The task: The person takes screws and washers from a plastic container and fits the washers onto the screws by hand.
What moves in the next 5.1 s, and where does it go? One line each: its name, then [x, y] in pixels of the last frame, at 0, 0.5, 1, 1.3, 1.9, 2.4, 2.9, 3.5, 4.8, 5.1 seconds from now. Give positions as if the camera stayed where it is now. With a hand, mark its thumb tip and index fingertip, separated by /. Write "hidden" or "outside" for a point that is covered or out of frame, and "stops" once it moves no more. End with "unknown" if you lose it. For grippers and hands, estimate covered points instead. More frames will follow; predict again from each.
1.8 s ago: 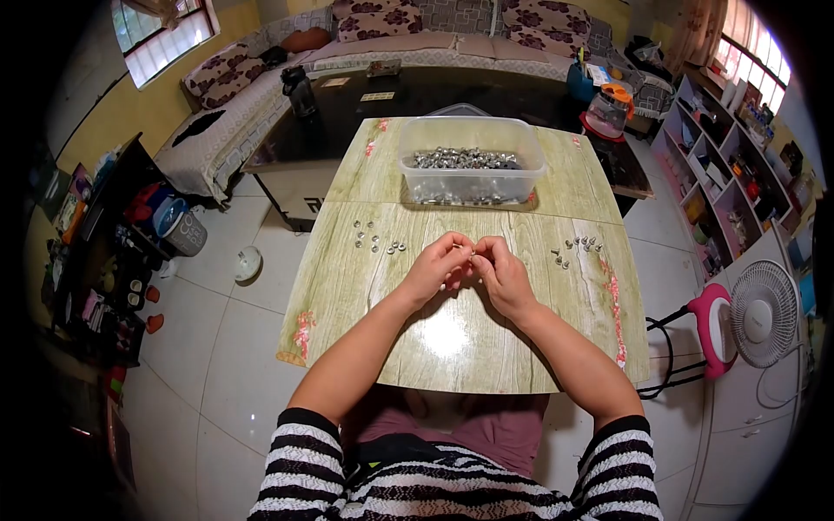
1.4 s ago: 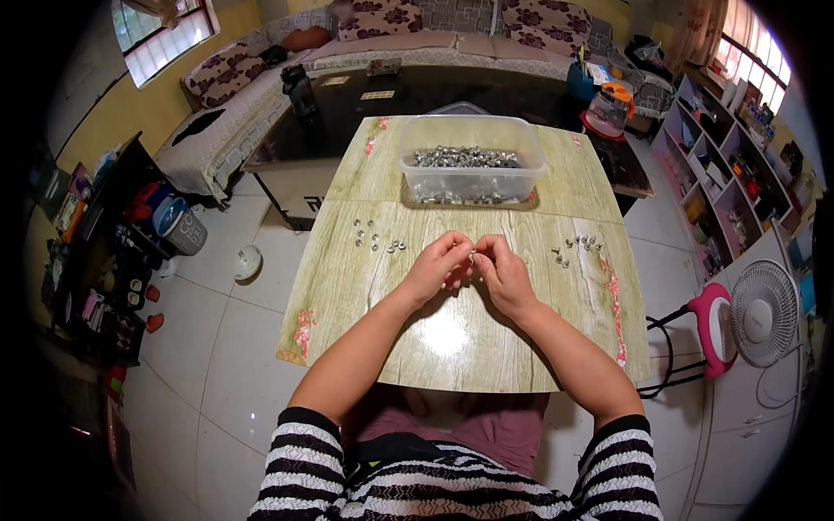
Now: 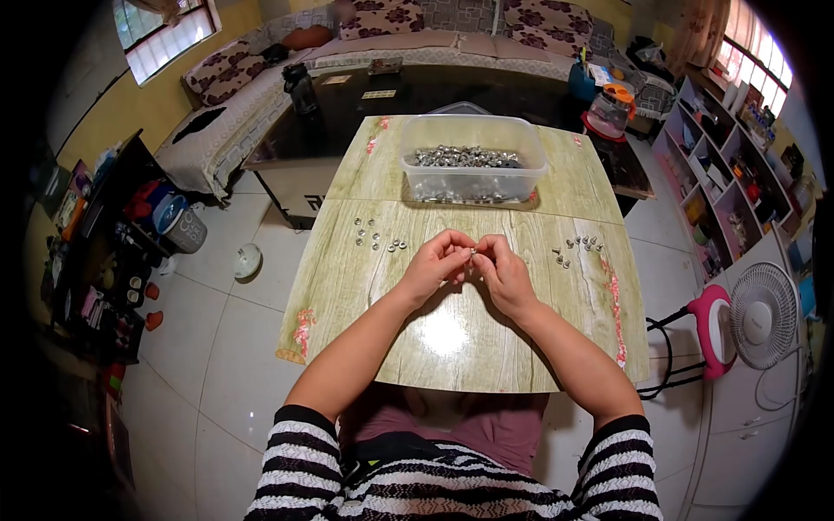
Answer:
small silver screw: [474, 251] [473, 250] [471, 253] [470, 254] [472, 254] [475, 250] [511, 223] [574, 226] [576, 232] [576, 232]
small silver washer nut: [470, 251] [467, 250] [412, 230] [349, 229] stops
left hand: [467, 243]/[470, 251] [462, 240]/[462, 249] [410, 234]/[408, 225] [347, 234]/[342, 225] [362, 234]/[358, 222] [465, 250]/[464, 251] [502, 220]/[499, 221] [567, 222]/[565, 216] [493, 263]/[493, 247] [490, 265]/[490, 246]

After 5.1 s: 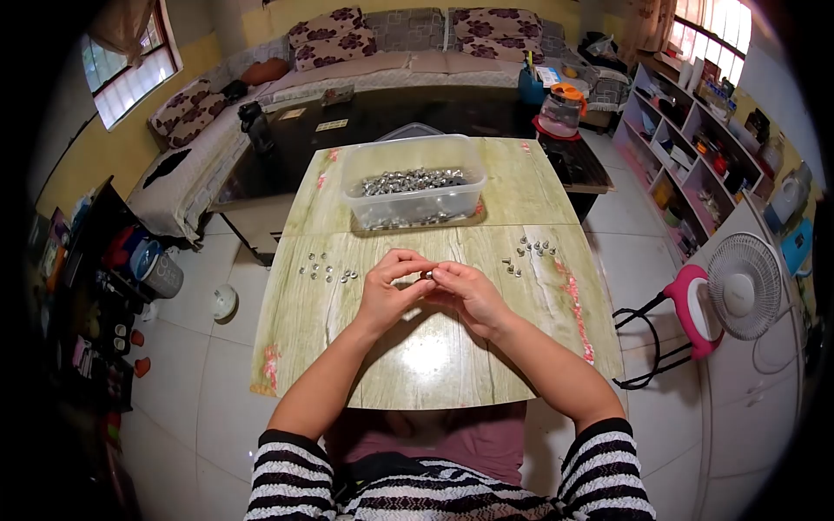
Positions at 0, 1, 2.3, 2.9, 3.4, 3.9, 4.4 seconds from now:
left hand: [432, 285]/[430, 267] [427, 276]/[424, 268] [420, 264]/[428, 283] stops

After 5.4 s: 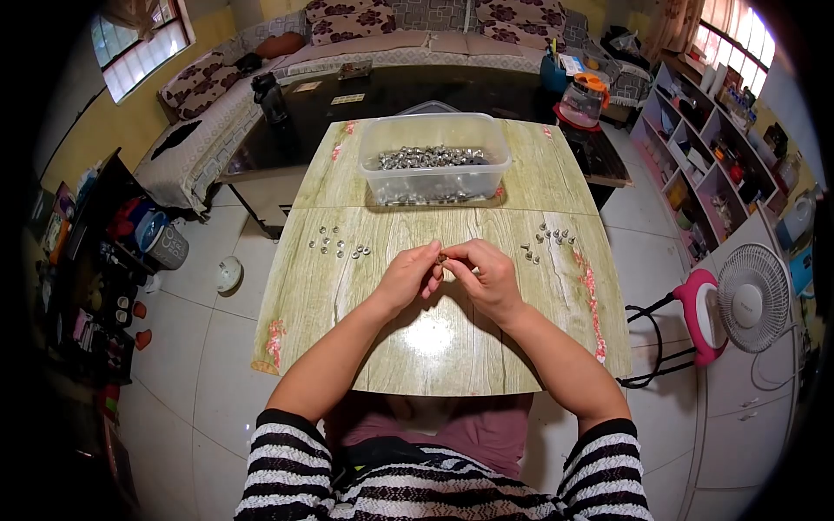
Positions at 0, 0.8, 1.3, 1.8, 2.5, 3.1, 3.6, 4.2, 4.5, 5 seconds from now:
small silver screw: [443, 258] [443, 257] [444, 257] [446, 254] [444, 256] [443, 256] [445, 250] [458, 255] [458, 258] [464, 256]
small silver washer nut: [440, 258] [441, 257] [442, 257] [444, 252] hidden hidden [438, 241] [338, 249] [334, 256] [333, 256]
left hand: [435, 243]/[444, 265] [436, 243]/[443, 263] [436, 242]/[441, 266] [434, 242]/[441, 256] [437, 242]/[441, 266] [437, 242]/[442, 258] [429, 238]/[433, 242] [335, 259]/[333, 247] [331, 262]/[329, 251] [365, 262]/[362, 253]

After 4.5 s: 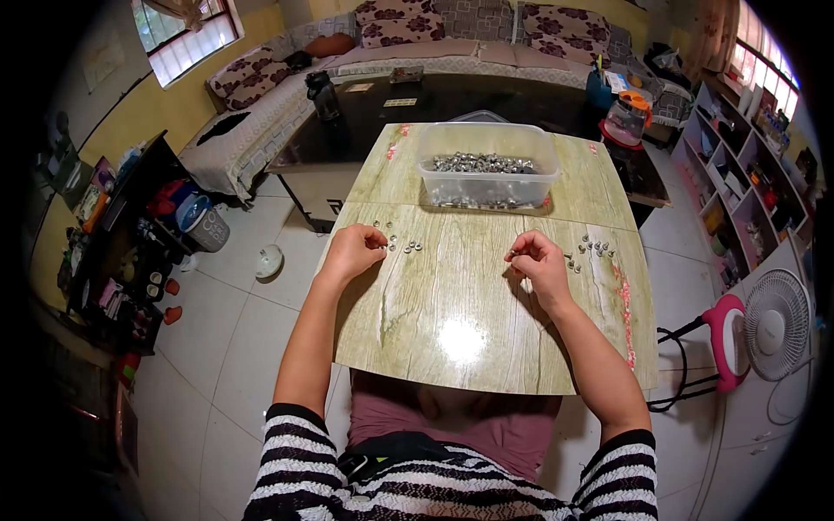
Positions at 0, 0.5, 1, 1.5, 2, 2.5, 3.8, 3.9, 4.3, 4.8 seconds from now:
small silver screw: [509, 257] [514, 255] [504, 260] [551, 231] [591, 264] hidden hidden hidden [590, 262] [590, 262]
silver screw with washer nut: hidden hidden hidden hidden hidden hidden [491, 145] [500, 171] [494, 251] [495, 252]
left hand: [382, 254]/[381, 244] [417, 256]/[414, 248] [426, 257]/[428, 248] [449, 276]/[451, 267] [461, 272]/[465, 263] [455, 260]/[457, 254] [454, 260]/[456, 253] [459, 260]/[461, 249] [489, 266]/[491, 245] [491, 258]/[487, 247]
right hand: [515, 258]/[516, 251] [509, 263]/[519, 258] [499, 263]/[504, 257] [548, 236]/[550, 233] [591, 265]/[593, 261] [574, 188]/[574, 178] [495, 151]/[492, 153] [504, 172]/[499, 174] [506, 247]/[497, 246] [503, 255]/[496, 254]

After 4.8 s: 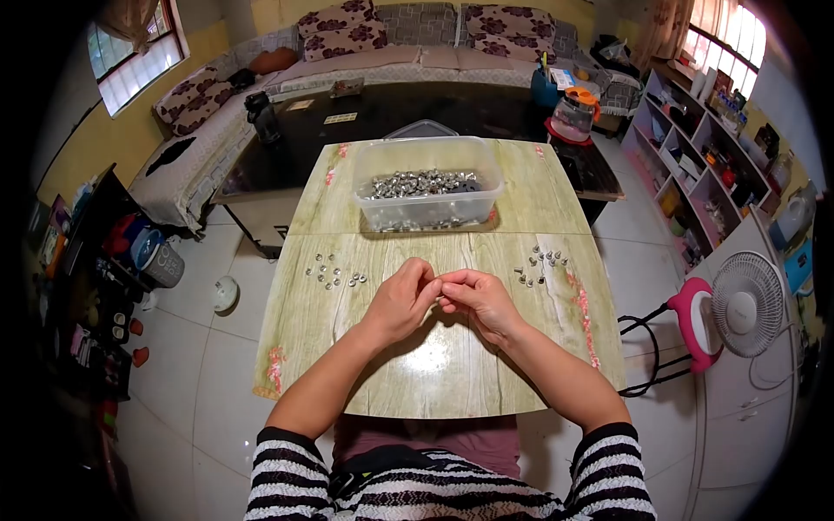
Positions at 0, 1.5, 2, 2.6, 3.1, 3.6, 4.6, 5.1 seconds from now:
left hand: [436, 287]/[431, 275] [431, 289]/[431, 281] [429, 288]/[427, 281] [433, 291]/[428, 282] [429, 285]/[426, 298] stops
right hand: [448, 283]/[441, 282] [447, 282]/[439, 279] [446, 285]/[442, 281] [442, 286]/[441, 286] [438, 292]/[438, 290] [441, 290]/[441, 287] [438, 299]/[440, 294] [438, 300]/[441, 294]

